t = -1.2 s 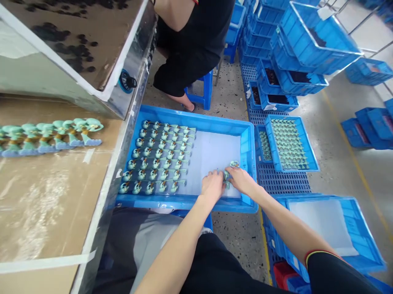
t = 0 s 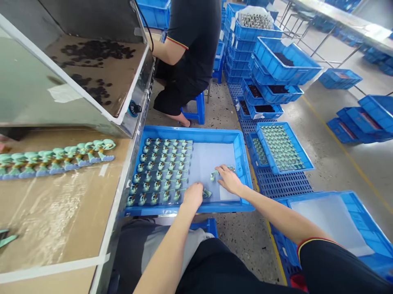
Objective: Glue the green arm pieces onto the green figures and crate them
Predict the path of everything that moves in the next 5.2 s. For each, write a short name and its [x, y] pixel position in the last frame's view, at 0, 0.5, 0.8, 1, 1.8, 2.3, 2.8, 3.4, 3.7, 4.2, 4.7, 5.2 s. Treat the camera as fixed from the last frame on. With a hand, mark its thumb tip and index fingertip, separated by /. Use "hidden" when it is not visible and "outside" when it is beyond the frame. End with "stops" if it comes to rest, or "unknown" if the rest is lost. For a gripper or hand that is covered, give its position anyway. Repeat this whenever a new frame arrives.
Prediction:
green figure with arm piece: [214, 176] [209, 169] [198, 148] [195, 146] stops
green figure with arm piece: [205, 194] [204, 192] [203, 173] [196, 160] [192, 153] stops
green figure with arm piece: [199, 191] [199, 191] [199, 191] [199, 191] [199, 191] [199, 191] [201, 193] [197, 182] [198, 182] [197, 173] [195, 169] [192, 168]
green figure with arm piece: [232, 170] [232, 170] [232, 170] [232, 170] [232, 170] [232, 170] [229, 171] [199, 166] [200, 167] [194, 160] stops
left hand: [206, 196]/[202, 189] [206, 193]/[203, 188] [202, 179]/[199, 175] [196, 165]/[192, 162] [194, 157]/[190, 154] [195, 153]/[191, 152] [200, 199]/[197, 194] [199, 190]/[195, 185] [200, 190]/[197, 184] [197, 179]/[194, 174] [193, 174]/[192, 170] [185, 191]/[186, 181]
right hand: [215, 180]/[215, 171] [209, 168]/[211, 165] [200, 149]/[203, 146] [197, 145]/[200, 142] [201, 144]/[204, 143] [228, 162]/[228, 160] [227, 175]/[229, 171] [198, 167]/[198, 163] [202, 169]/[204, 165] [195, 160]/[197, 157] [197, 170]/[199, 167] [194, 168]/[197, 167]

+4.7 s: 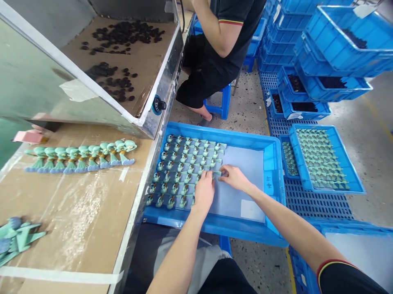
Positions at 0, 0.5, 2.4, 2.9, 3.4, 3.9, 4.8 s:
green figure with arm piece: hidden hidden [140, 181] [211, 192] [213, 181] [212, 180] [211, 185]
green figure with arm piece: hidden hidden [242, 188] [243, 188] [247, 186] [231, 188] [210, 193]
left hand: [214, 180]/[213, 174] [204, 203]/[206, 190] [140, 178]/[139, 165] [216, 192]/[213, 188] [214, 185]/[209, 181] [214, 185]/[209, 181] [209, 199]/[204, 196]
right hand: [217, 175]/[220, 171] [215, 173]/[218, 171] [231, 190]/[232, 185] [246, 193]/[247, 187] [246, 192]/[248, 189] [234, 190]/[233, 185] [222, 191]/[222, 183]

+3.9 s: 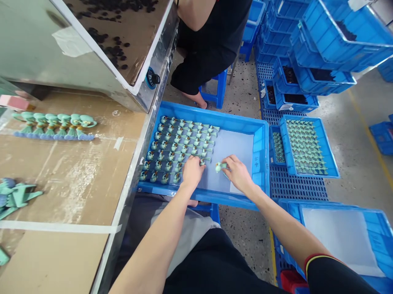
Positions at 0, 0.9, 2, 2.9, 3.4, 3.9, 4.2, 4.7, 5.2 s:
green figure with arm piece: [220, 167] [201, 172] hidden [199, 175] [199, 175] [199, 175] [199, 175] hidden hidden
green figure with arm piece: hidden hidden [209, 178] [199, 185] [195, 184] [191, 186] [191, 186] hidden hidden
left hand: [204, 165]/[200, 162] [200, 177]/[195, 175] [203, 187]/[208, 186] [176, 196]/[179, 190] [176, 196]/[179, 191] [171, 201]/[174, 195] [167, 204]/[172, 198] outside [54, 137]/[62, 130]
right hand: [223, 169]/[222, 165] [212, 170]/[213, 164] [209, 183]/[212, 183] [203, 184]/[206, 182] [203, 181]/[207, 179] [214, 129]/[218, 127] [214, 130]/[218, 128] [155, 131]/[162, 128] [62, 134]/[68, 127]

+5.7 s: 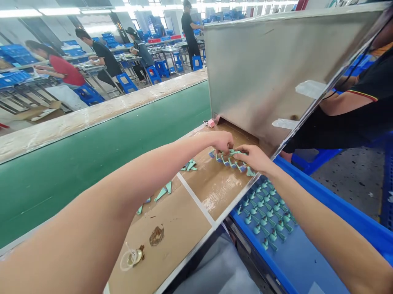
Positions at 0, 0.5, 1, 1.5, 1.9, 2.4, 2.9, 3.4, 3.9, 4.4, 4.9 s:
green figure with arm piece: hidden [349, 240] [322, 241] [319, 247] [318, 254] [321, 244] [317, 212] [317, 209] stops
green figure with arm piece: hidden hidden hidden [336, 236] [323, 207] [321, 203] [325, 203] stops
green figure with arm piece: hidden hidden hidden hidden hidden hidden [299, 251] [299, 251] [301, 241] [303, 231] [303, 238]
green figure with arm piece: hidden hidden hidden hidden hidden hidden [311, 273] [311, 273] [308, 269] [331, 263] [328, 248]
left hand: [232, 158]/[231, 155] [360, 245]/[351, 239] [331, 245]/[320, 235] [323, 250]/[313, 239] [318, 260]/[310, 247] [317, 248]/[312, 238] [315, 218]/[312, 210] [318, 211]/[312, 204] [301, 251]/[302, 262] [310, 230]/[308, 230] [304, 245]/[304, 241]
right hand: [234, 156]/[234, 154] [316, 258]/[320, 262] [346, 276]/[340, 271] [334, 236]/[336, 235] [322, 205]/[326, 204] [324, 204]/[327, 205] [334, 206]/[336, 207] [348, 260]/[339, 253] [299, 265]/[302, 262] [323, 259]/[325, 261] [318, 234]/[321, 229]

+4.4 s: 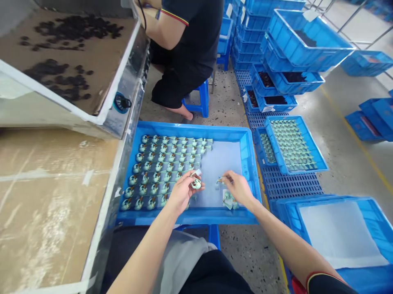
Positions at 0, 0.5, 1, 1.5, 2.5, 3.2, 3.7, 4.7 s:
green figure with arm piece: [196, 181] [202, 182] [216, 182] [212, 179] hidden [202, 168] stops
green figure with arm piece: [220, 180] [217, 172] [214, 165] [208, 159] [203, 159] stops
green figure with arm piece: [233, 203] [233, 203] [233, 203] [233, 203] [233, 203] [231, 192] [218, 179] [219, 172]
left hand: [197, 177]/[200, 175] [204, 187]/[204, 183] [216, 189]/[211, 184] [212, 186]/[208, 180] [202, 169]/[200, 167] [228, 200]/[225, 194] [223, 202]/[220, 195] unknown
right hand: [219, 181]/[221, 179] [212, 167]/[213, 161] [213, 169]/[210, 161] [208, 160]/[210, 156] [232, 183]/[230, 179] [233, 197]/[234, 191] [217, 179]/[218, 174] [219, 171]/[220, 166]

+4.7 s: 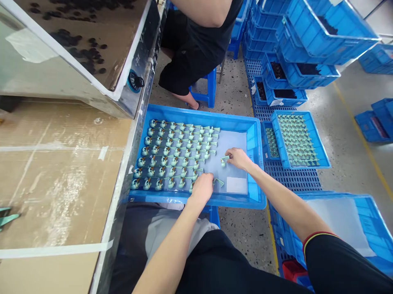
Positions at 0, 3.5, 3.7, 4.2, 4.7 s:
right hand: [223, 159]/[225, 155] outside outside outside outside

